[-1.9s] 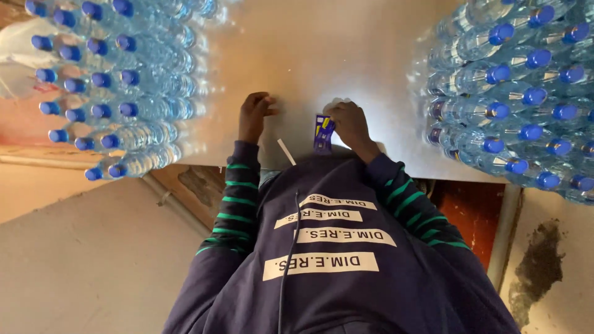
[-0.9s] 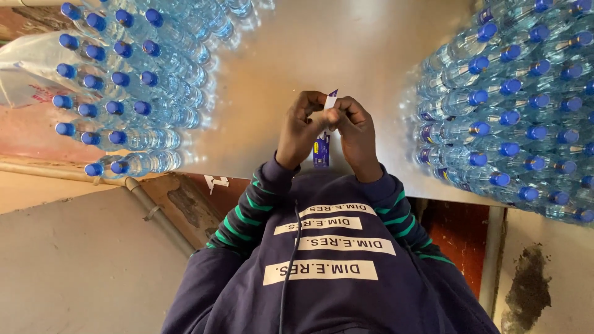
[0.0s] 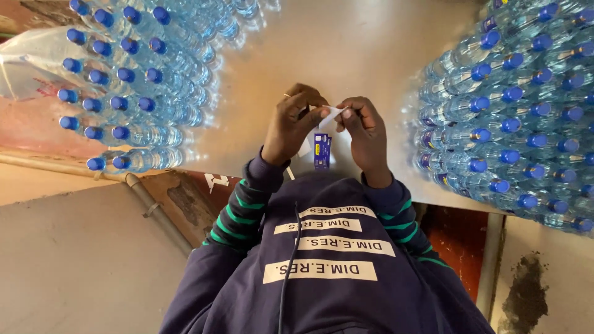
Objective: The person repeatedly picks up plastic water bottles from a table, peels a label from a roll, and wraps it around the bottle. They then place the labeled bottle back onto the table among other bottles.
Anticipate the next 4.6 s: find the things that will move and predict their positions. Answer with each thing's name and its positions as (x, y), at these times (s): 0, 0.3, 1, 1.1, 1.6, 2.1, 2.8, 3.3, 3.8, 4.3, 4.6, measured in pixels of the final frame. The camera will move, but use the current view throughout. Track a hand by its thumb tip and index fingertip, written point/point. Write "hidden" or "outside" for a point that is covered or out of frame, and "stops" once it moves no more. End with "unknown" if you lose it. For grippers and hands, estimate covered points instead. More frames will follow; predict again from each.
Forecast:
purple bottle label: (332, 115) (332, 118) (247, 133) (245, 132) (258, 139) (292, 135) (305, 137) (296, 139) stops
clear water bottle with blue cap: (151, 159) (151, 159) (151, 159) (151, 159) (151, 159) (151, 159) (256, 136) (285, 109) (284, 98) stops
left hand: (330, 112)/(328, 107) (326, 111)/(325, 112) (237, 134)/(242, 130) (234, 136)/(241, 132) (276, 166)/(257, 152) (211, 167)/(184, 174) (275, 138)/(259, 131) (284, 133)/(282, 135) (288, 137)/(286, 143) stops
right hand: (345, 111)/(339, 107) (344, 113)/(333, 108) (251, 158)/(247, 154) (252, 160)/(246, 148) (270, 143)/(271, 134) (291, 135)/(290, 130) (302, 135)/(305, 133) (305, 133)/(305, 139) (302, 125)/(305, 137) (302, 124)/(303, 136) (302, 124)/(301, 134)

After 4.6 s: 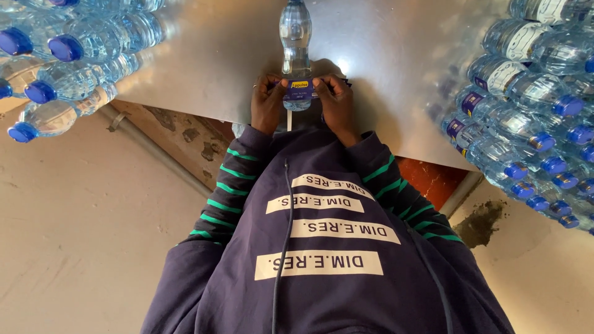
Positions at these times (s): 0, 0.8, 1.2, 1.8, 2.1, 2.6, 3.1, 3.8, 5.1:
purple bottle label: (299, 90) (289, 88) (282, 86) (324, 78) (360, 100) hidden hidden hidden hidden
clear water bottle with blue cap: (296, 52) (293, 51) (286, 62) (339, 92) (430, 141) outside outside hidden hidden
purple bottle label: hidden hidden hidden hidden hidden hidden hidden (330, 99) (368, 109)
left hand: (286, 80)/(284, 85) (269, 74)/(276, 81) (259, 72)/(266, 81) (304, 73)/(304, 42) (331, 74)/(348, 27) outside outside (296, 24)/(297, 14) (369, 135)/(367, 103)
right hand: (315, 76)/(311, 87) (306, 75)/(303, 79) (296, 71)/(294, 76) (353, 67)/(313, 74) (396, 83)/(364, 67) (442, 106)/(419, 89) (417, 88)/(408, 76) (326, 94)/(345, 72) (368, 127)/(366, 123)

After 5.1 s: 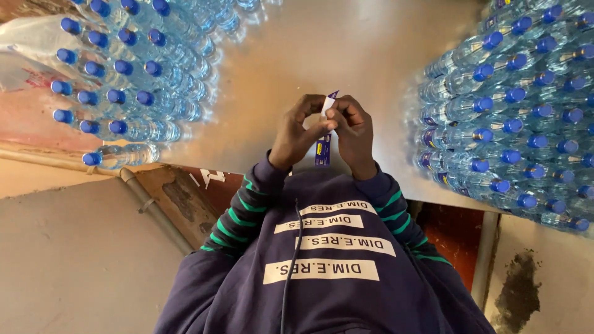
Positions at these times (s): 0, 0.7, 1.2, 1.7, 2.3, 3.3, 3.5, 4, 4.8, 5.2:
purple bottle label: (329, 106) (319, 113) (310, 119) (206, 118) (282, 129) (292, 135) (291, 134) (291, 139) (287, 142) (284, 139)
clear water bottle with blue cap: (175, 106) (175, 106) (175, 106) (175, 106) (173, 109) (283, 104) (282, 103) (282, 105) (279, 111) (277, 112)
left hand: (334, 124)/(327, 102) (310, 119)/(301, 102) (302, 116)/(304, 117) (229, 133)/(216, 131) (186, 99)/(158, 111) (286, 132)/(277, 138) (283, 128)/(277, 138) (282, 134)/(276, 145) (275, 138)/(275, 142) (273, 136)/(273, 143)
right hand: (328, 108)/(329, 112) (331, 115)/(331, 114) (327, 115)/(313, 115) (262, 155)/(253, 149) (301, 119)/(299, 116) (301, 122)/(302, 125) (300, 120)/(302, 123) (299, 119)/(301, 123) (296, 119)/(292, 120) (291, 114)/(289, 117)

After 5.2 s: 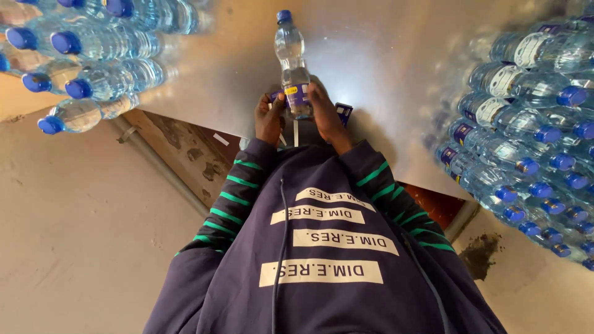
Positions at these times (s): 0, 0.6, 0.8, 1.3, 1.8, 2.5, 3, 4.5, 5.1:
purple bottle label: (295, 96) (327, 86) (351, 97) (401, 130) (404, 126) hidden hidden hidden hidden
purple bottle label: (294, 96) (327, 86) (351, 97) (401, 130) (404, 126) hidden hidden hidden hidden
clear water bottle with blue cap: (292, 65) (320, 49) (350, 54) (422, 80) (425, 86) outside hidden hidden hidden
purple bottle label: hidden hidden hidden hidden hidden hidden (336, 113) (350, 113) (358, 101)
left hand: (281, 93)/(280, 99) (290, 76)/(301, 60) (345, 105)/(334, 50) (396, 161)/(411, 87) (437, 114)/(437, 66) (587, 1)/outside unknown
right hand: (311, 78)/(304, 69) (352, 76)/(317, 87) (384, 76)/(339, 86) (424, 102)/(384, 98) (435, 106)/(405, 89) (399, 117)/(391, 109) (361, 105)/(371, 89) (367, 123)/(361, 124) (372, 115)/(369, 121)

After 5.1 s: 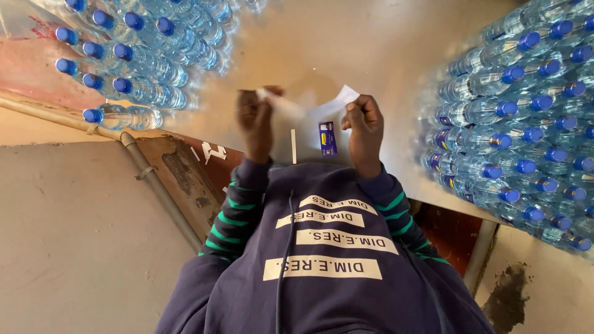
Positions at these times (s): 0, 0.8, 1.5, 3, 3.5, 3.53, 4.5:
purple bottle label: (338, 102) (307, 125) (271, 125) (309, 117) (301, 127) (300, 127) (294, 127)
clear water bottle with blue cap: (154, 94) (154, 94) (154, 94) (265, 104) (286, 86) stops
white backing paper strip: (278, 101) (291, 157) (275, 164) hidden hidden hidden hidden
left hand: (274, 92)/(268, 99) (299, 116)/(296, 117) (258, 126)/(260, 131) (280, 107)/(268, 108) (286, 110)/(283, 111) (289, 115)/(283, 114) (283, 119)/(281, 124)
right hand: (349, 107)/(347, 113) (334, 109)/(322, 109) (306, 111)/(301, 106) (319, 111)/(322, 104) (311, 115)/(311, 116) (310, 115)/(309, 116) (303, 109)/(302, 112)

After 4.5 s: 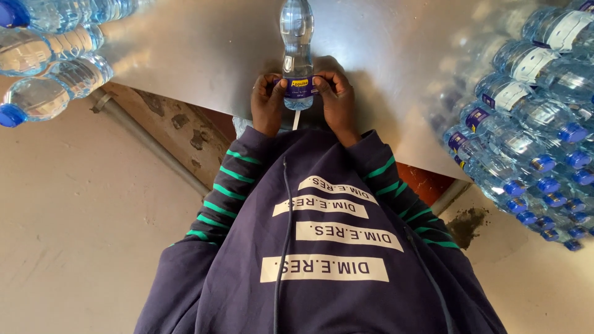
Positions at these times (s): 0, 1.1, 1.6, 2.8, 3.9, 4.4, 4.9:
purple bottle label: (298, 87) (304, 75) (355, 103) hidden hidden hidden hidden
clear water bottle with blue cap: (297, 50) (302, 41) (366, 58) hidden hidden hidden hidden
purple bottle label: hidden hidden hidden hidden (347, 111) (380, 125) (401, 112)
left hand: (285, 79)/(282, 81) (280, 63)/(279, 51) (349, 92)/(364, 37) outside (365, 83)/(371, 78) (389, 121)/(387, 103) (319, 83)/(302, 93)
right hand: (314, 74)/(313, 73) (322, 60)/(298, 56) (391, 81)/(344, 77) (405, 101)/(406, 83) (375, 106)/(368, 110) (396, 127)/(389, 127) (418, 118)/(416, 124)

